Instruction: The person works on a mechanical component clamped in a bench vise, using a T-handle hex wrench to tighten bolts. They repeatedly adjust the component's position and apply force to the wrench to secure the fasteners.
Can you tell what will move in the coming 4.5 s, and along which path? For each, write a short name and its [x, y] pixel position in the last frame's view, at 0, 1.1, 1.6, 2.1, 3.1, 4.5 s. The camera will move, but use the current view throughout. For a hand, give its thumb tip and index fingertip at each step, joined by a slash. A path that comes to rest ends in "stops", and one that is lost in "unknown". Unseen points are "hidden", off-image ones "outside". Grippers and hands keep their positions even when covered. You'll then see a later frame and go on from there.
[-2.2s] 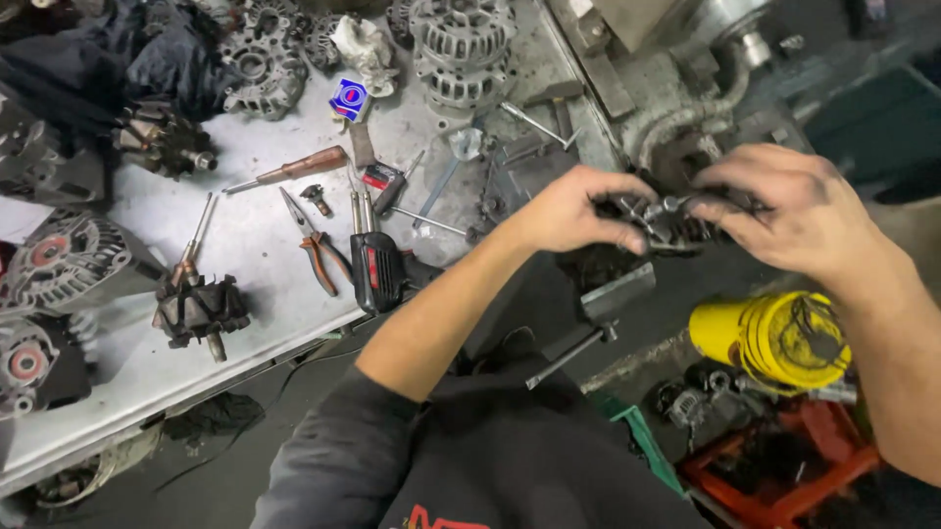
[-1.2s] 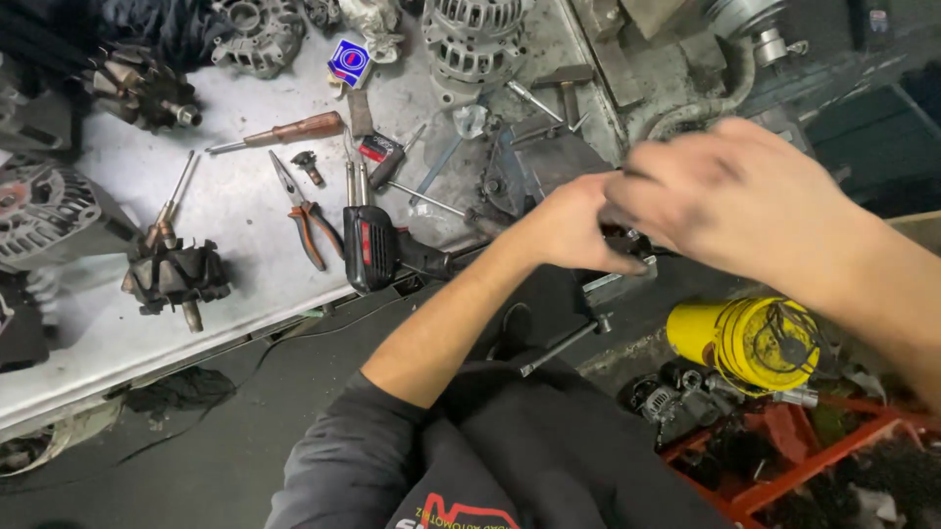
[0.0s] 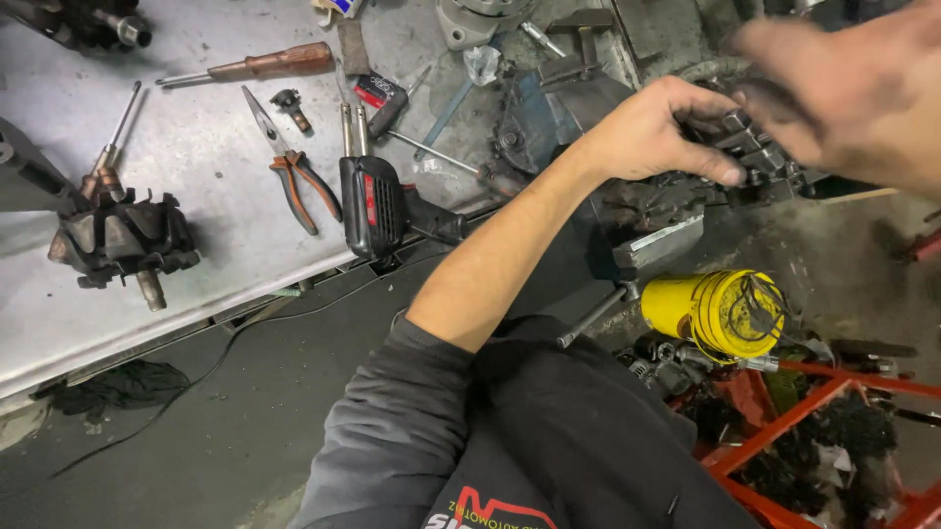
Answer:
metal bearing puller with sliding T-handle: [753, 144] [766, 149] [778, 149] [785, 138] [788, 190] [782, 176]
chrome T-handle socket wrench: [547, 41] [547, 41] [547, 41] [547, 41] [599, 55] [733, 277]
left hand: [732, 181]/[760, 131] [736, 162]/[758, 132] [745, 154]/[766, 130] [737, 139]/[751, 103] [653, 129]/[638, 123] [852, 181]/[826, 166]
right hand: [751, 99]/[742, 49] [817, 175]/[810, 110] [811, 95]/[768, 53] [832, 142]/[822, 50] [651, 93]/[655, 65] [776, 311]/[787, 279]

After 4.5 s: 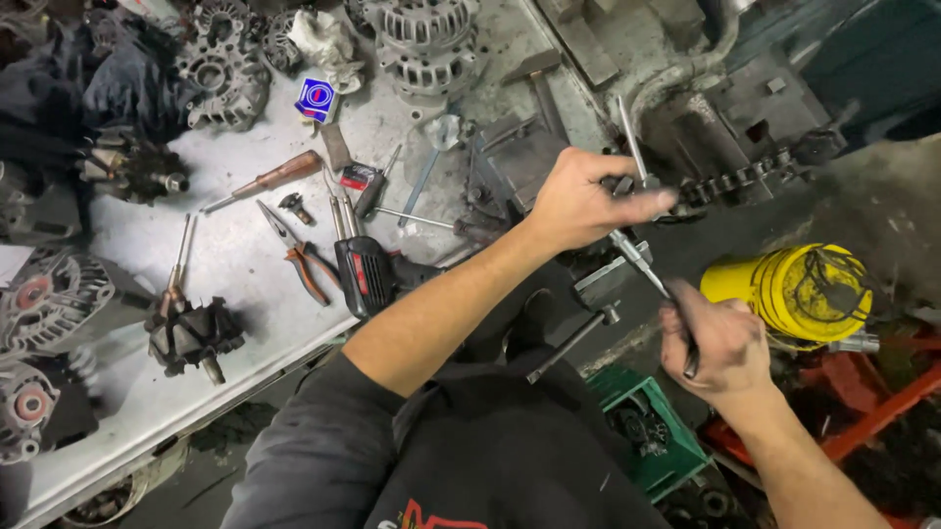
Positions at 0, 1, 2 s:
chrome T-handle socket wrench: [651, 276] [688, 274] [720, 227]
left hand: [666, 192]/[655, 180] [668, 190]/[649, 180] [618, 182]/[619, 161]
right hand: [672, 306]/[670, 276] [681, 296]/[683, 285] [732, 246]/[726, 247]

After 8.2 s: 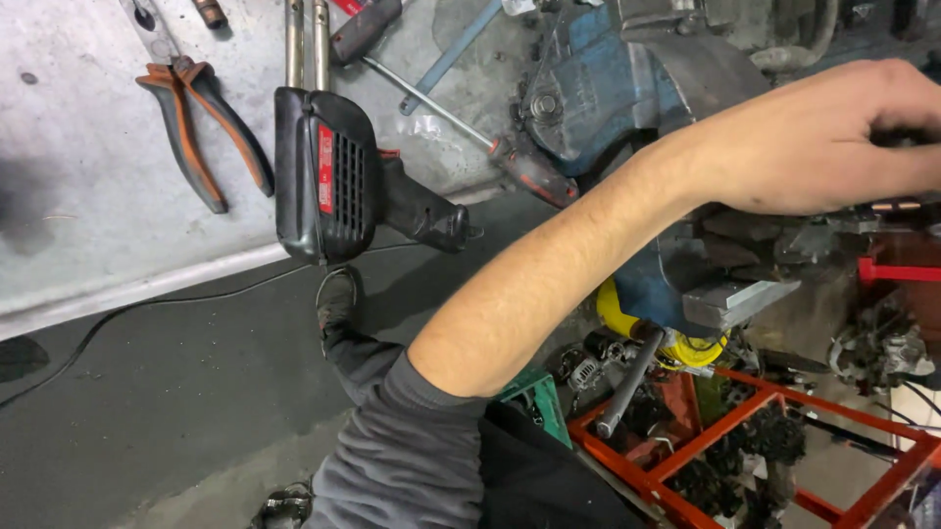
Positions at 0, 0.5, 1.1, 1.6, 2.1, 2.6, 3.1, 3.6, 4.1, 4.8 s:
metal bearing puller with sliding T-handle: [904, 213] [898, 222] [892, 230] [898, 254] [840, 272] [828, 263] [819, 273] [819, 267] [805, 277] [802, 229]
left hand: outside outside outside outside outside outside [921, 351]/[937, 280] [894, 339]/[924, 282] [884, 347]/[924, 301] [917, 335]/outside

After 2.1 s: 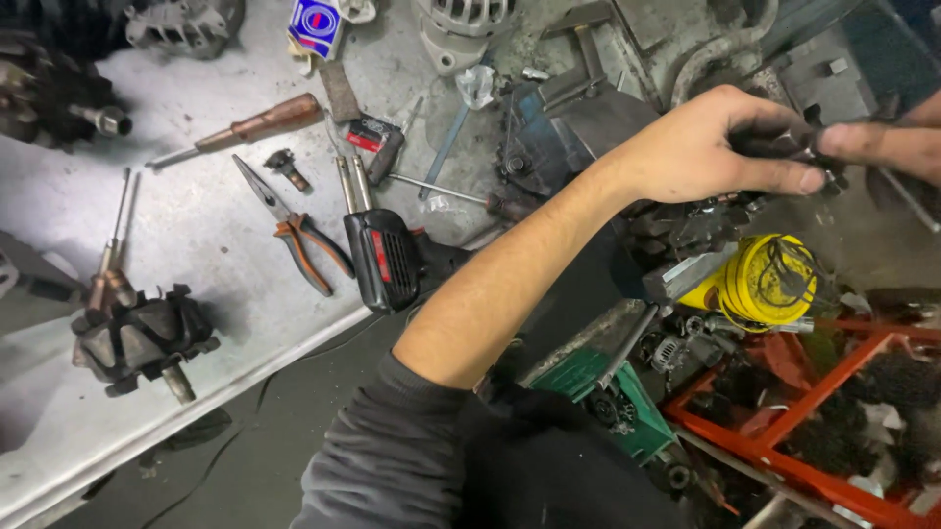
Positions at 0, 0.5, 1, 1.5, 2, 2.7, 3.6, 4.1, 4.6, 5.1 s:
metal bearing puller with sliding T-handle: [809, 154] [773, 159] [770, 171] [763, 167] [750, 181] [719, 150] [700, 189] [700, 189] [703, 190] [673, 199]
chrome T-handle socket wrench: hidden hidden [598, 81] [598, 81] [598, 81] [598, 81] [598, 81] [598, 81] [598, 76] [803, 232]
left hand: [813, 190]/[817, 150] [818, 204]/[830, 159] [797, 225]/[805, 163] [786, 220]/[798, 167] [775, 230]/[799, 183] [782, 216]/[794, 157] [472, 163]/[457, 153] [558, 179]/[543, 163] [815, 193]/[833, 141] [757, 223]/[778, 174]
right hand: [832, 152]/[866, 165] [832, 207]/[842, 184] [827, 253]/[874, 242] [820, 250]/[815, 210] [843, 252]/[829, 182] [768, 150]/[810, 68] [801, 209]/[846, 206] [652, 104]/[634, 79] [615, 98]/[612, 83] [802, 278]/[793, 258]

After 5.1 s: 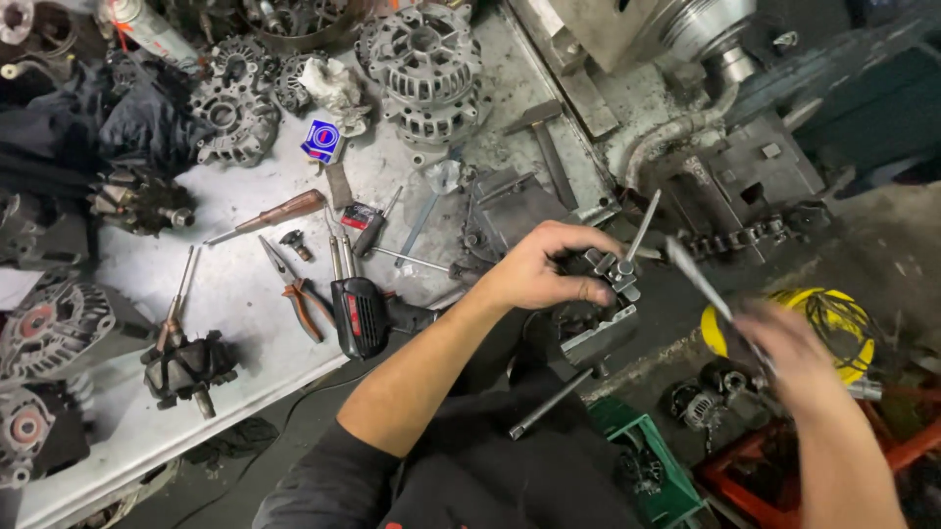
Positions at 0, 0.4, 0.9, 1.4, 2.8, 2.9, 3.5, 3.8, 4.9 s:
metal bearing puller with sliding T-handle: [615, 269] [621, 262] [612, 263] [600, 253] [604, 253] [604, 262] [610, 270] [614, 277] [612, 284]
chrome T-handle socket wrench: [716, 300] [644, 363] [627, 368] [635, 371] [648, 366] [653, 386] [648, 389] [643, 390] [642, 381]
left hand: [606, 300]/[619, 258] [611, 292]/[616, 261] [605, 297]/[611, 266] [607, 324]/[613, 261] [613, 303]/[607, 270] [616, 310]/[610, 275] stops
right hand: [754, 343]/[741, 323] [684, 390]/[669, 368] [637, 397]/[635, 382] [632, 395]/[646, 382] [644, 439]/[648, 397] [623, 454]/[658, 374] [680, 416]/[729, 374] [712, 408]/[677, 378] [685, 394]/[654, 391]

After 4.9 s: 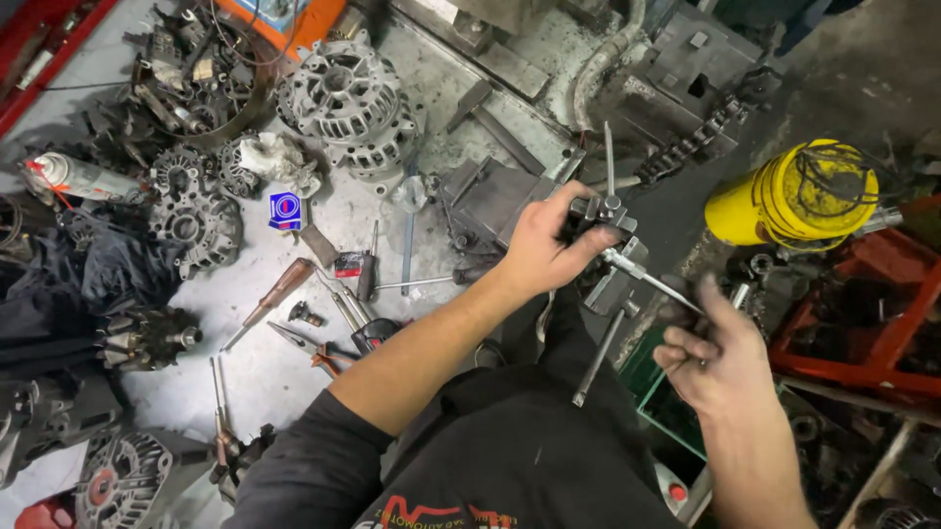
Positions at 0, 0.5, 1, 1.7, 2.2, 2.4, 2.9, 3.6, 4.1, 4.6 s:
metal bearing puller with sliding T-handle: [606, 213] [606, 222] [610, 205] [605, 206] [606, 212] [603, 217] [606, 215] [594, 212] [581, 199] [572, 171]
chrome T-handle socket wrench: [668, 289] [662, 296] [662, 317] [672, 283] [675, 290] [674, 288] [677, 288] [688, 291] [717, 305] [672, 283]
left hand: [616, 234]/[599, 204] [619, 245]/[604, 216] [621, 231]/[603, 209] [626, 269]/[606, 201] [613, 242]/[602, 202] [612, 249]/[599, 210] [619, 251]/[603, 211] [610, 241]/[597, 212] [614, 228]/[589, 200] [615, 179]/[579, 162]
right hand: [715, 283]/[686, 293] [693, 301]/[685, 308] [716, 395]/[686, 280] [788, 271]/[752, 247] [691, 324]/[655, 270] [688, 330]/[670, 274] [693, 307]/[723, 262] [726, 304]/[713, 305] [746, 315]/[769, 300] [687, 305]/[700, 291]

